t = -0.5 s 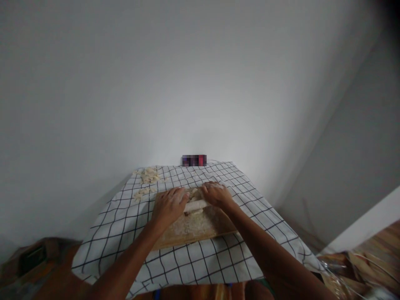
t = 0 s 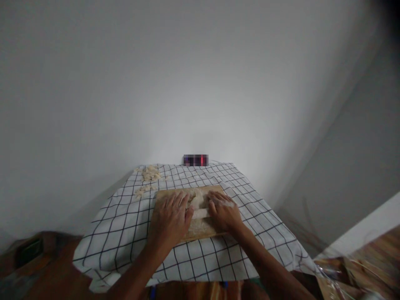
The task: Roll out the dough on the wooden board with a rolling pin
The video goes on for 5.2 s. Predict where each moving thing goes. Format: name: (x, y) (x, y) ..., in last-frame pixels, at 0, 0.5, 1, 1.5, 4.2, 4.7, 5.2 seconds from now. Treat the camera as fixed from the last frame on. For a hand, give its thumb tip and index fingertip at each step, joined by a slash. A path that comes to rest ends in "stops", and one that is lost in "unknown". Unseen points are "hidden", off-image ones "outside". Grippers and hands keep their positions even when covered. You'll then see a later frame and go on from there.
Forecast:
wooden rolling pin: (199, 213) (195, 203) (197, 212) (194, 201) (195, 201) (194, 201) (194, 197)
left hand: (191, 206)/(190, 195) (186, 193)/(186, 191) (188, 203)/(189, 194) (185, 191)/(185, 188) (187, 194)/(188, 193) (184, 194)/(187, 192) (185, 192)/(187, 189)
right hand: (210, 201)/(206, 199) (206, 188)/(205, 190) (209, 200)/(207, 202) (206, 187)/(206, 190) (205, 192)/(203, 194) (206, 193)/(204, 195) (206, 189)/(205, 191)

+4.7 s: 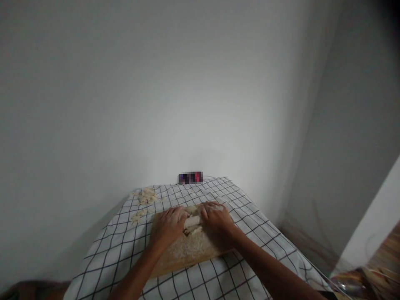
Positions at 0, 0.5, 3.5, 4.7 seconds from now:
wooden rolling pin: (193, 221) (193, 217) (193, 211) (193, 215)
left hand: (182, 214)/(185, 212) (183, 212)/(185, 209) (182, 204)/(182, 201) (182, 215)/(185, 210)
right hand: (204, 211)/(202, 213) (204, 207)/(203, 209) (205, 202)/(204, 204) (207, 208)/(203, 208)

